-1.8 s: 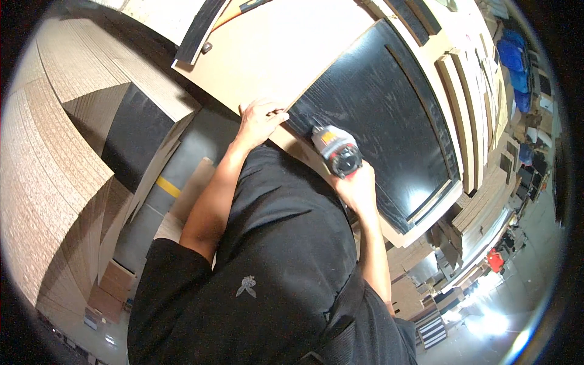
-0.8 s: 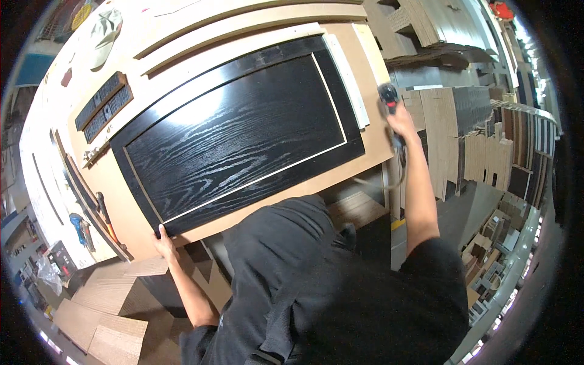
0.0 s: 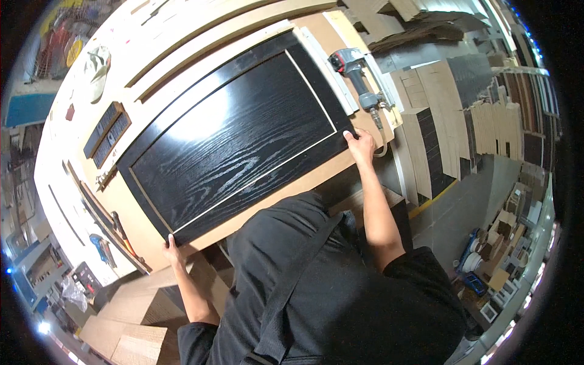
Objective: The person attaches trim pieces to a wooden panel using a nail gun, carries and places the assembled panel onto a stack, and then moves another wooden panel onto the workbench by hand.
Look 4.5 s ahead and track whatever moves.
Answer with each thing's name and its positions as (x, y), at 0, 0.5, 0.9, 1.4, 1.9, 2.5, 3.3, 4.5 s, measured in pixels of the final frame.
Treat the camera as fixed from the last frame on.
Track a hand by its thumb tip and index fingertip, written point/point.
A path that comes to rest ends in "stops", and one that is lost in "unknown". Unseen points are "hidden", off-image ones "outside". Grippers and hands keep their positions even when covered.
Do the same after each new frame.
black panel with trim frame: (233, 137) (228, 148) (228, 174) (230, 171) (230, 180) (267, 182) (360, 220) (350, 203)
left hand: (170, 234)/(173, 239) (164, 231)/(162, 239) (157, 239)/(155, 241) (146, 200)/(138, 202) (143, 195)/(137, 203) (148, 182)/(138, 189) (397, 140)/(392, 113) (363, 141)/(355, 126)
right hand: (345, 133)/(354, 129) (338, 159)/(346, 158) (329, 214)/(341, 212) (323, 199)/(340, 196) (327, 195)/(335, 193) (362, 240)/(363, 233) (341, 297)/(332, 293) (364, 267)/(357, 269)

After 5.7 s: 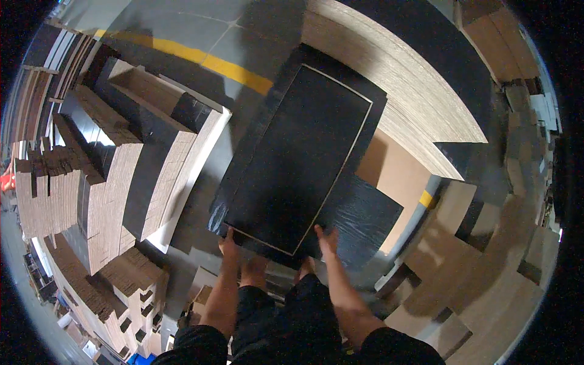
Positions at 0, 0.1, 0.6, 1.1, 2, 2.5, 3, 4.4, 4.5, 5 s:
black panel with trim frame: (297, 160) (316, 166) (291, 148) (297, 140) (307, 150) (299, 151) (284, 152) (331, 232) stops
left hand: (232, 230)/(231, 230) (247, 229)/(248, 230) (246, 226)/(247, 228) (257, 166)/(238, 152) (275, 156)/(263, 141) (270, 155)/(260, 142) (232, 210)/(230, 201) (191, 202)/(191, 192) (228, 241)/(231, 232) (240, 221)/(239, 216)
right hand: (317, 227)/(331, 225) (337, 223)/(350, 223) (343, 199)/(359, 203) (352, 203)/(370, 206) (369, 172)/(376, 174) (366, 173)/(370, 176) (319, 254)/(327, 252) (294, 260)/(293, 251) (315, 299)/(313, 288) (307, 360)/(307, 332)

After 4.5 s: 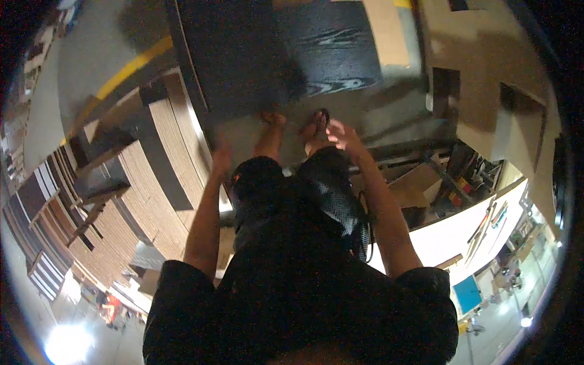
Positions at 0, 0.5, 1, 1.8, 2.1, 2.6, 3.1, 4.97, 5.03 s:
left hand: (230, 149)/(228, 141) (226, 127)/(223, 124) (277, 84)/(276, 77) (402, 128)/(400, 119) (466, 143)/(466, 134) unknown
right hand: (335, 129)/(327, 122) (366, 195)/(341, 160) (282, 272)/(279, 263) (393, 181)/(395, 178) (419, 182)/(418, 178) (495, 214)/(496, 214) (544, 218)/(546, 220) (546, 252)/(548, 242) unknown

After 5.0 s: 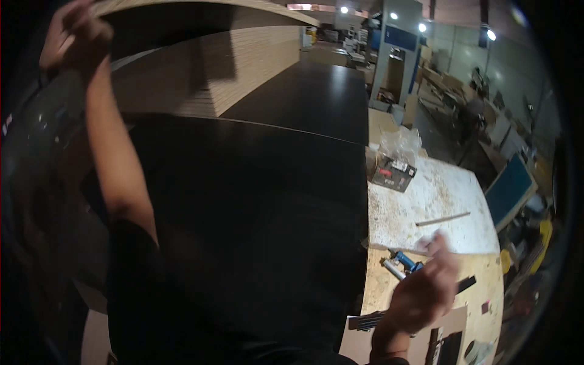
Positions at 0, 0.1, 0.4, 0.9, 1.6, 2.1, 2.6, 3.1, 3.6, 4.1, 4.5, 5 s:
plain black wood-grain panel: (196, 18) (167, 21) (79, 71) (149, 42) (273, 88) (383, 293) hidden outside outside outside outside outside
right hand: (423, 319)/(414, 274) (455, 276)/(458, 211) (229, 14)/outside (344, 32)/(337, 7) (536, 221)/(543, 182) unknown

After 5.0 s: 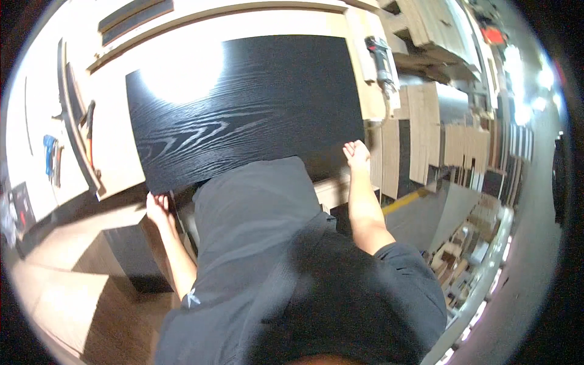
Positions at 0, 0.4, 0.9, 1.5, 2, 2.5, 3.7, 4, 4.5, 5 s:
plain black wood-grain panel: (251, 105) (255, 106) (254, 106) (229, 113) (242, 34) (247, 82) (249, 84) (252, 80) (255, 73) (259, 68)
left hand: (153, 190)/(156, 186) (155, 182)/(149, 179) (147, 181)/(144, 180) (65, 198)/(68, 181) (94, 52)/(95, 48) (129, 77)/(128, 75) (143, 133)/(133, 132) (143, 126)/(135, 124) (154, 112)/(145, 111) (166, 105)/(157, 103)
right hand: (364, 146)/(359, 143) (369, 148)/(368, 148) (374, 138)/(379, 137) (477, 107)/(460, 101) (412, 19)/(400, 22) (372, 35)/(371, 42) (354, 122)/(357, 117) (350, 123)/(358, 117) (354, 116)/(361, 111) (360, 110)/(365, 109)

